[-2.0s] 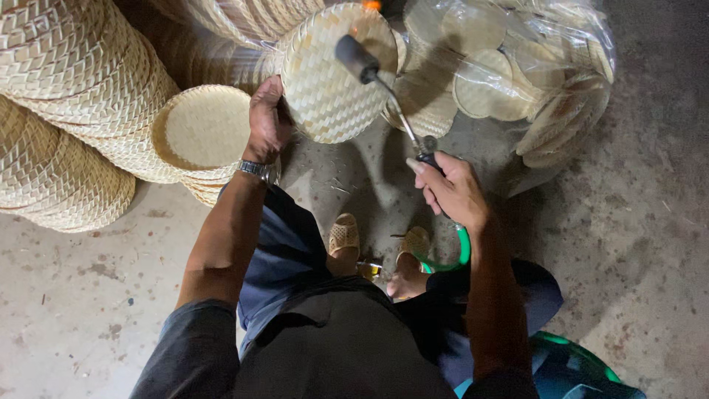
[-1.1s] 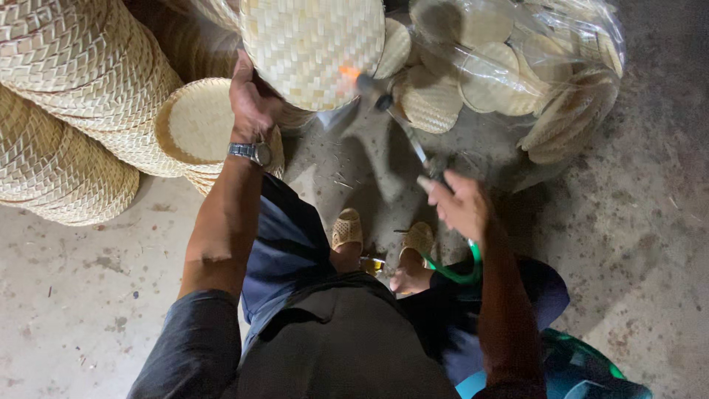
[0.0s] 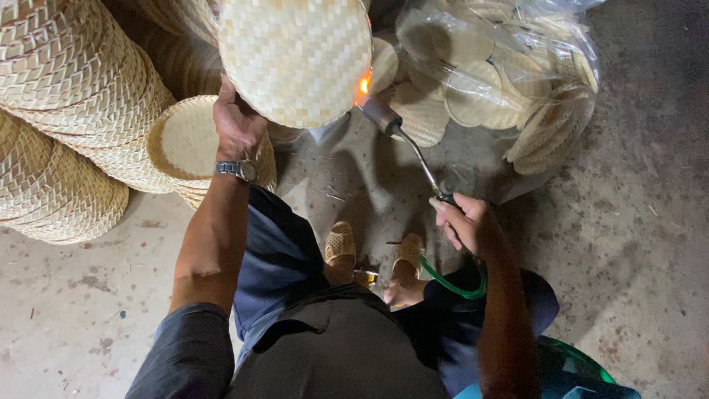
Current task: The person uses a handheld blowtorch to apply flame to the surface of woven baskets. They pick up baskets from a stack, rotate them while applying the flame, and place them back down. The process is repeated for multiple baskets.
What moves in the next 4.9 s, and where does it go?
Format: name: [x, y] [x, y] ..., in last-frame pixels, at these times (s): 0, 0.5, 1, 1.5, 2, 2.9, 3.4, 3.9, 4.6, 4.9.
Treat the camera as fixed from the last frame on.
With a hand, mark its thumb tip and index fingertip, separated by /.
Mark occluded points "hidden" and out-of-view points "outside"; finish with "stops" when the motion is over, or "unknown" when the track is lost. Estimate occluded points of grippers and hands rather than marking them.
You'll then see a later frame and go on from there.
gas blowtorch with green hose: [420, 157] [374, 123] [395, 145] [457, 124] [459, 127] [624, 110] [613, 121] [631, 183] [640, 145] [631, 152]
round woven bamboo tray: [295, 55] [334, 62] [314, 58] [223, 91] [203, 120] [205, 157] stops
small stack of woven trays: [419, 113] [419, 113] [419, 113] [419, 113] [419, 113] [419, 113] [410, 96] [418, 93] [442, 97] [444, 99]
left hand: [225, 73]/[244, 56] [266, 69]/[283, 56] [247, 60]/[261, 49] [240, 130]/[240, 122] [224, 169]/[226, 159] [378, 141]/[375, 125] [395, 100]/[385, 97] [410, 91]/[373, 84] [415, 95]/[408, 96] [412, 100]/[411, 95]
right hand: [439, 203]/[445, 219] [403, 180]/[405, 187] [428, 195]/[425, 199] [459, 171]/[462, 191] [461, 173]/[463, 193] [586, 151]/[582, 158] [577, 159]/[575, 164] [593, 196]/[605, 196] [593, 191]/[598, 184] [590, 196]/[593, 189]

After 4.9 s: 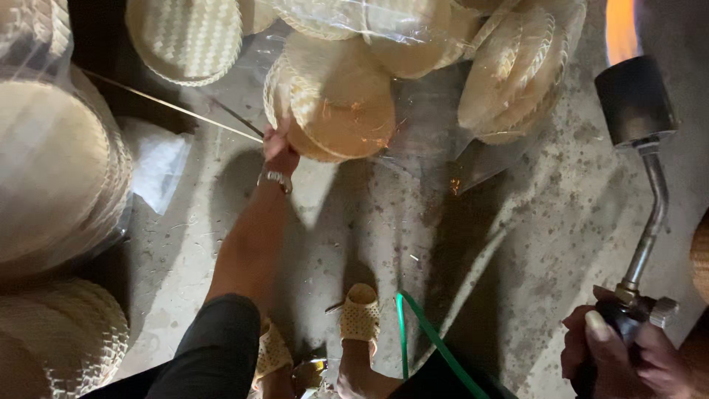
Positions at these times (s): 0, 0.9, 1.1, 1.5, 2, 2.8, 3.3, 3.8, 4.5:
gas blowtorch with green hose: [654, 222] [628, 213] [627, 214] [613, 216] [590, 242] [607, 357] [615, 350] [638, 303] outside
small stack of woven trays: [329, 105] [296, 239] stops
round woven bamboo tray: hidden [316, 103] [321, 96] [309, 107] [271, 241] [317, 263] [304, 239] [272, 238] [226, 227]
left hand: [282, 117]/[280, 106] [291, 139]/[281, 134] [300, 123]/[297, 121] [286, 129]/[279, 121] [280, 312]/[292, 290] [290, 310]/[286, 310] [285, 286]/[276, 283] [303, 327]/[313, 301] [388, 215]/[394, 199]
right hand: [598, 317]/[598, 293] [570, 312]/[575, 290] [573, 313]/[577, 288] [563, 309]/[567, 291] [550, 335]/[552, 315] outside outside [587, 378]/[586, 370] [634, 360]/[634, 338]

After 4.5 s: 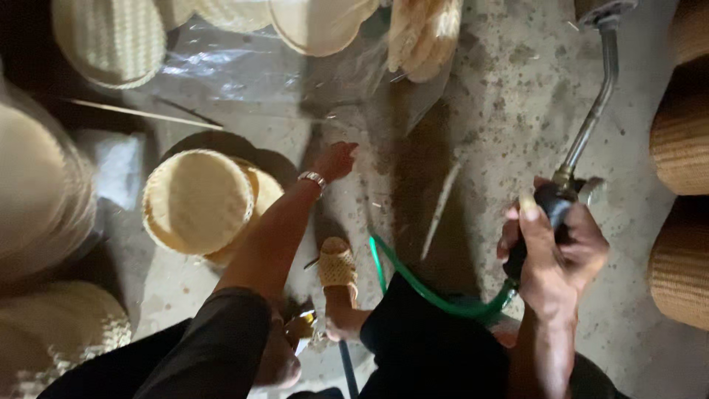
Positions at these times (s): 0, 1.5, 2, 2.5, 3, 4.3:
gas blowtorch with green hose: [598, 105] [667, 81] [649, 87] [641, 86] [631, 86] [384, 147]
round woven bamboo tray: [197, 202] [197, 202] [197, 202] [197, 202] [197, 202] [224, 224]
bunch of nested woven trays: [424, 35] outside outside outside [423, 7] [398, 145]
left hand: [350, 157]/[355, 141] [459, 37]/outside [443, 16]/outside [375, 8]/outside [377, 27]/[371, 25] [218, 274]/[195, 280]
right hand: [528, 206]/[532, 190] [581, 175]/[590, 162] [572, 176]/[581, 163] [568, 178]/[577, 161] [560, 185]/[569, 164] [383, 224]/[395, 245]

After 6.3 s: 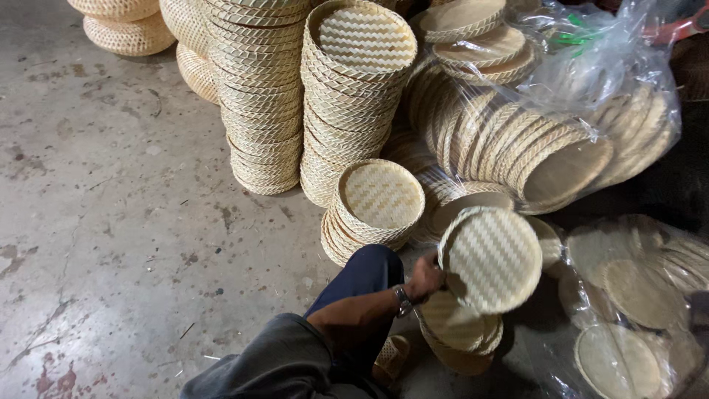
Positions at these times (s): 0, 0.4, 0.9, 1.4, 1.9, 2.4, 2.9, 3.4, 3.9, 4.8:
gas blowtorch with green hose: hidden [651, 360] [564, 332] [541, 327] [556, 323] [555, 298] [615, 323] [605, 308] [570, 288] [548, 290]
round woven bamboo tray: [491, 259] [508, 226] [507, 196] [507, 193] [508, 200] [522, 219] [514, 219] [510, 228] [515, 247] [512, 243]
left hand: [449, 272]/[451, 258] [462, 243]/[460, 231] [458, 224]/[455, 213] [455, 221]/[453, 211] [456, 217]/[456, 206] [460, 231]/[463, 219] [455, 221]/[460, 211] [451, 225]/[458, 214] [466, 239]/[474, 224] [465, 233]/[472, 218]
right hand: [586, 370]/[584, 370] [598, 394]/[598, 390] [560, 398]/[558, 396] [537, 393]/[530, 390] [544, 376]/[545, 391] [547, 352]/[545, 364] [593, 369]/[591, 390] [584, 354]/[582, 375] [556, 337]/[557, 353] [538, 342]/[540, 359]

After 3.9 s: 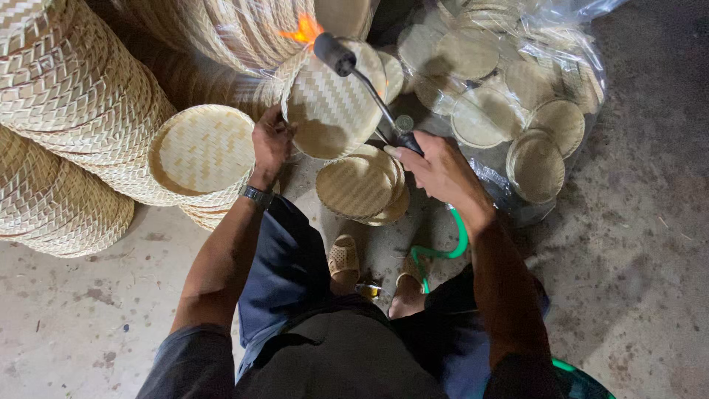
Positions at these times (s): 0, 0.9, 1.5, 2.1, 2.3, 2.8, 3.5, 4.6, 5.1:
gas blowtorch with green hose: [379, 102] [371, 118] [395, 156] [462, 101] [478, 97] [452, 100] [407, 162] [398, 155] [412, 165]
round woven bamboo tray: [332, 100] [330, 98] [313, 76] [379, 118] [394, 139] [381, 169] [317, 81] [325, 77] [308, 66]
left hand: [296, 126]/[290, 107] [292, 122]/[286, 103] [283, 124]/[279, 112] [351, 180]/[349, 169] [341, 174]/[335, 156] [333, 131]/[342, 130] [268, 90]/[268, 76] [271, 91]/[271, 87] [253, 86]/[255, 84]
right hand: [397, 151]/[408, 162] [393, 165]/[404, 175] [413, 203]/[419, 211] [423, 153]/[432, 151] [444, 152]/[458, 152] [445, 158]/[451, 158] [429, 211]/[419, 205] [427, 195]/[438, 206] [440, 205]/[451, 220]

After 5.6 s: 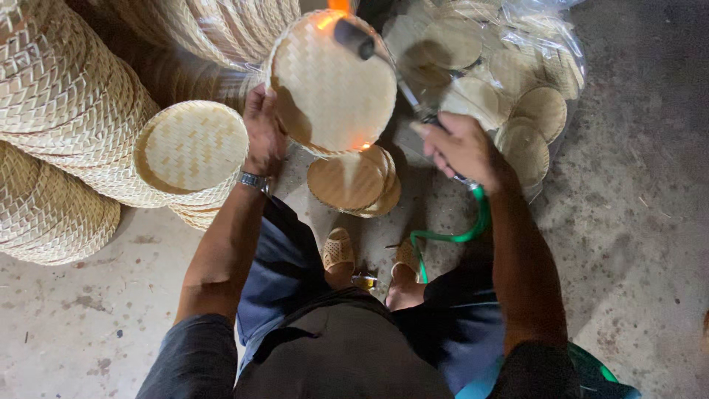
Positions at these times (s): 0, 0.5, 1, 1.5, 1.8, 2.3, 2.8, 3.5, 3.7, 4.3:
gas blowtorch with green hose: [403, 86] [461, 111] [462, 132] [385, 142] [379, 149] [398, 145] [423, 120] [434, 126] [436, 124] [421, 95]
round woven bamboo tray: [331, 84] [355, 170] [333, 126] [343, 108] [335, 84] [306, 53] [309, 61] [289, 55] [293, 63] [317, 85]
left hand: [272, 92]/[272, 90] [325, 145]/[327, 127] [326, 134]/[318, 123] [295, 100]/[299, 109] [289, 92]/[303, 84] [243, 67]/[255, 52] [236, 70]/[247, 65] [208, 50]/[221, 45] [211, 53]/[223, 53] [264, 70]/[271, 68]
right hand: [422, 131]/[435, 147] [466, 155]/[471, 177] [466, 176]/[470, 193] [409, 189]/[411, 197] [408, 197]/[408, 200] [424, 197]/[430, 206] [438, 171]/[438, 180] [454, 178]/[461, 199] [457, 176]/[463, 197] [439, 146]/[445, 165]

